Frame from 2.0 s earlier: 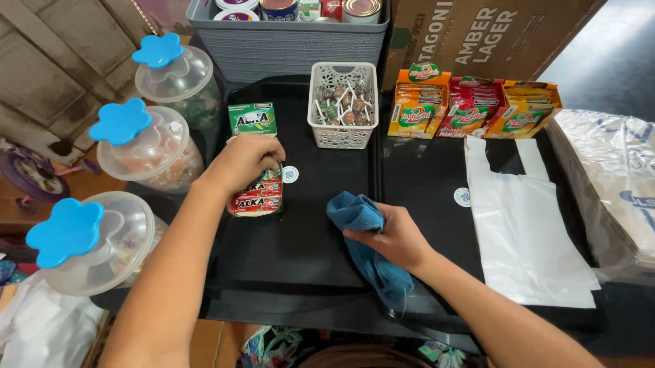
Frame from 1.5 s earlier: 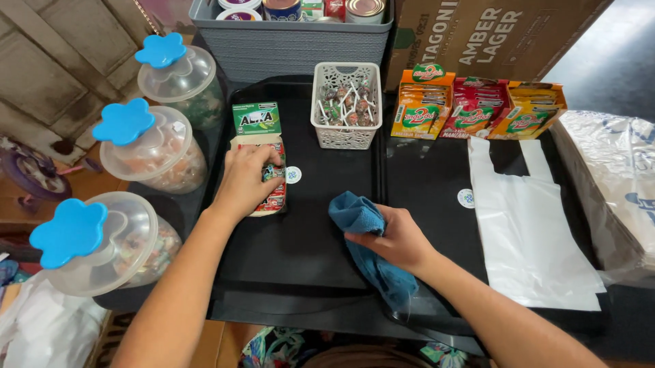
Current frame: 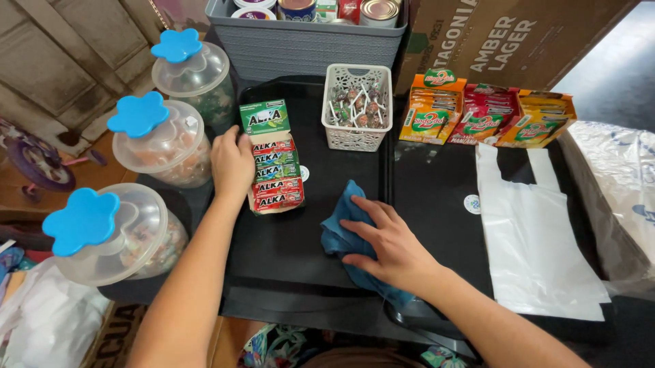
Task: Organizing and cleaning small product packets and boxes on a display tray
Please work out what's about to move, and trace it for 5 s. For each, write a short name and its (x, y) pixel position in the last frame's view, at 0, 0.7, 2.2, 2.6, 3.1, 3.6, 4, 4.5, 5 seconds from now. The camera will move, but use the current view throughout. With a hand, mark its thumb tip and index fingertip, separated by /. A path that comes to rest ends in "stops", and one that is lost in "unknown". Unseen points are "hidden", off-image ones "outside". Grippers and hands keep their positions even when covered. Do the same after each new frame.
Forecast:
Alka candy display box: (272, 160) (281, 149) (304, 111) stops
blue cleaning cloth: (356, 240) (356, 232) (398, 299) (484, 208) (486, 199) stops
orange sachet display box: (431, 110) (431, 110) (431, 110) (431, 110) (434, 109) (432, 147) (442, 168) (403, 192) (395, 216)
left hand: (245, 136)/(237, 128) (253, 133)/(260, 132) (303, 266)/(302, 233) (304, 269)/(306, 245) (301, 263)/(303, 245) (305, 267)/(306, 244) (367, 237)/(375, 194) (348, 172)/(353, 167) (365, 192)/(361, 195)
right hand: (342, 261)/(343, 225) (343, 257)/(343, 223) (381, 279)/(347, 271) (457, 230)/(463, 198) (452, 130)/(458, 111) (451, 157)/(462, 163) (440, 210)/(490, 146) (431, 194)/(420, 182) (395, 211)/(396, 196)

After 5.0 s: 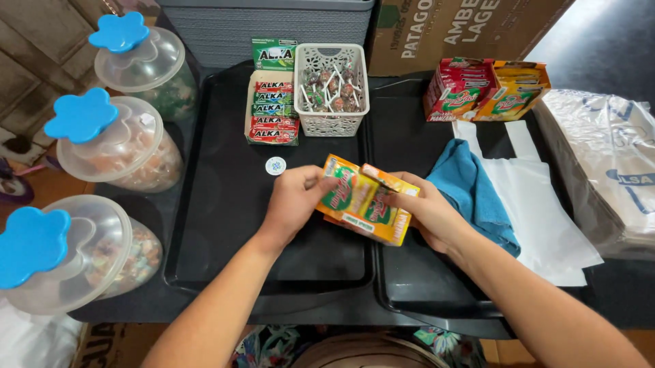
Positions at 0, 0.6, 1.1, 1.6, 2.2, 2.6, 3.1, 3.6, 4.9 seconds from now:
orange sachet display box: (377, 204) (381, 200) (380, 202) (382, 198) (385, 195) (382, 202) (380, 198) (383, 198) (358, 201)
yellow-orange drink sachet: (344, 186) (322, 155) (322, 155) (322, 155) (322, 155) (322, 155) (322, 155) (322, 155) hidden
yellow-orange drink sachet: hidden hidden (307, 176) (275, 162) stops
yellow-orange drink sachet: hidden hidden (344, 191) (325, 191) (328, 174) (322, 168) hidden hidden hidden
yellow-orange drink sachet: hidden hidden hidden hidden hidden hidden (316, 168) (308, 154) (308, 154)
left hand: (344, 181)/(341, 185) (337, 180)/(334, 182) (292, 169)/(298, 165) (337, 237)/(328, 182) (310, 187)/(330, 159) (347, 193)/(340, 197) (296, 170)/(292, 178) (358, 198)/(344, 201) (354, 212)/(326, 155)
right hand: (377, 199)/(377, 182) (385, 196)/(384, 173) (382, 200)/(383, 176) (382, 196)/(385, 175) (385, 193)/(389, 172) (384, 205)/(387, 172) (382, 197)/(385, 167) (382, 195)/(396, 168) (389, 190)/(376, 167)

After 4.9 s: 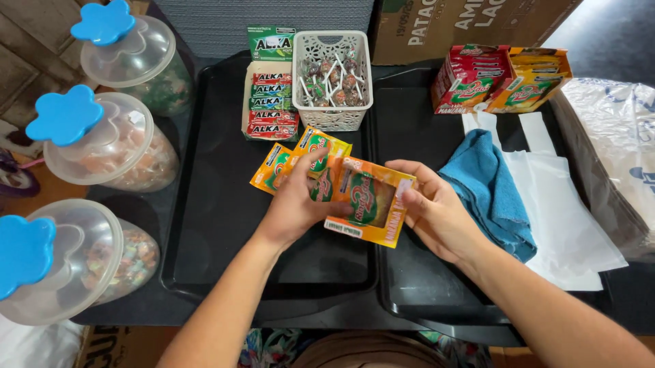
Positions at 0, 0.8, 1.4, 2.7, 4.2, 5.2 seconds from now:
blue cleaning cloth: (490, 191) (490, 191) (490, 191) (490, 191) (413, 160) (319, 205)
orange sachet display box: (366, 200) (368, 197) (380, 186) (382, 183) (325, 153) (290, 131)
bunch of yellow-orange drink sachets: (360, 197) (358, 194) (316, 159) (292, 169) hidden hidden
left hand: (362, 210)/(331, 149) (364, 215)/(329, 145) (295, 161)/(284, 135) (284, 162)/(259, 123) (327, 206)/(273, 108) (229, 120)/(267, 101)
right hand: (399, 188)/(385, 162) (406, 189)/(389, 162) (418, 167)/(407, 163) (423, 167)/(407, 154) (447, 150)/(462, 126) (314, 229)/(307, 223)

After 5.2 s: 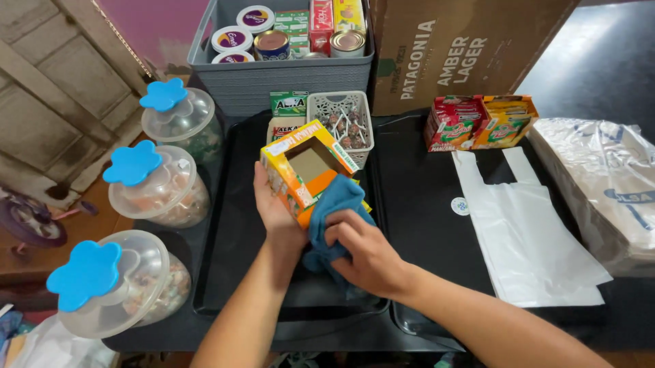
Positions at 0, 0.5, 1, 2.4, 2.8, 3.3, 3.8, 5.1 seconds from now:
blue cleaning cloth: (336, 227) (354, 249) (363, 235) (359, 224) (321, 226) (418, 145) (371, 215) (428, 162)
orange sachet display box: (310, 169) (351, 186) (359, 187) (352, 189) (300, 162) (369, 162) (366, 145) (326, 145)
left hand: (264, 161)/(292, 147) (304, 171)/(335, 149) (313, 178)/(343, 162) (308, 169)/(345, 166) (257, 154)/(299, 143) (372, 218)/(330, 141) (379, 204)/(333, 147) (357, 180)/(304, 142)
right hand: (332, 250)/(326, 243) (338, 223)/(334, 190) (338, 212)/(349, 201) (335, 210)/(335, 189) (318, 252)/(300, 209) (418, 157)/(431, 132) (369, 194)/(367, 164) (419, 169)/(433, 140)

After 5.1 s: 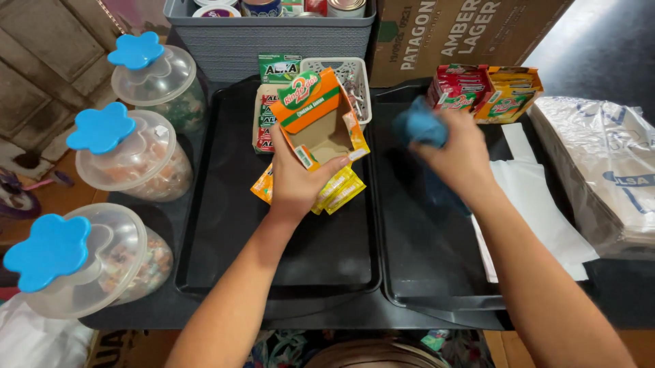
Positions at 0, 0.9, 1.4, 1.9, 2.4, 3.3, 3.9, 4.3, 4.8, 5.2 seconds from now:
Alka candy display box: (273, 107) (273, 107) (255, 115) (262, 106) (267, 110) stops
blue cleaning cloth: (430, 143) (433, 184) (433, 184) (433, 184) (428, 176) (425, 226) (404, 242) (407, 237) (376, 254) (382, 255)
orange sachet display box: (318, 121) (372, 148) (338, 165) (339, 159) (346, 151) stops
bunch of yellow-orange drink sachets: (309, 189) (274, 200) (269, 221) (269, 221) (258, 218) (262, 225) stops
yellow-orange drink sachet: hidden hidden hidden hidden hidden (350, 216) (339, 220) (330, 239) (335, 207) (339, 175)
left hand: (351, 161)/(293, 117) (326, 217)/(321, 187) (253, 162)/(252, 156) (266, 145)/(264, 149) (288, 233)/(268, 194) (358, 230)/(364, 204) (305, 238)/(354, 210) (327, 227)/(334, 210) (353, 202)/(365, 204) (336, 174)/(320, 134)
right hand: (415, 150)/(431, 118) (381, 178)/(394, 130) (346, 194)/(363, 136) (347, 187)/(368, 128) (400, 193)/(404, 163) (391, 205)/(388, 187) (377, 242)/(373, 217) (365, 229)/(360, 207) (359, 289)/(340, 265) (352, 261)/(332, 266)

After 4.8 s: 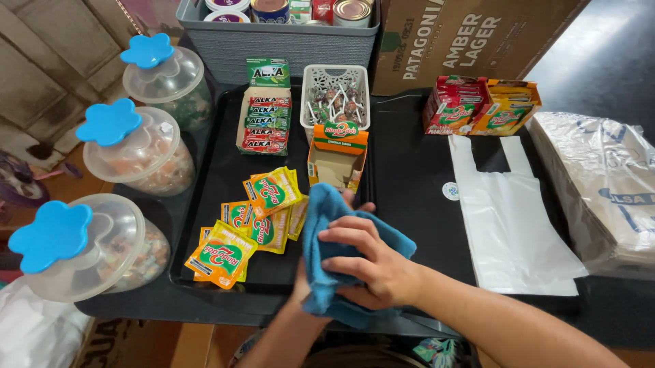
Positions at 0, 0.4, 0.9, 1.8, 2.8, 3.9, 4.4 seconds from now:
blue cleaning cloth: (343, 254) (352, 255) (371, 254) (357, 255) (329, 256) (322, 253) (350, 254)
yellow-orange drink sachet: (324, 210) (328, 179) (344, 134) (347, 130) (339, 159) stops
yellow-orange drink sachet: (271, 191) hidden hidden hidden (274, 178) (292, 222) (332, 150)
left hand: (345, 207)/(356, 209) (326, 178)/(312, 139) (349, 126)/(340, 117) (346, 121)/(343, 115) (272, 186)/(280, 163) (280, 243)/(317, 210) (326, 151)/(333, 117)
right hand: (341, 292)/(325, 266) (338, 264)/(318, 268) (343, 262)/(313, 264) (338, 263)/(312, 260) (354, 238)/(339, 212) (346, 286)/(309, 247) (344, 254)/(309, 242)

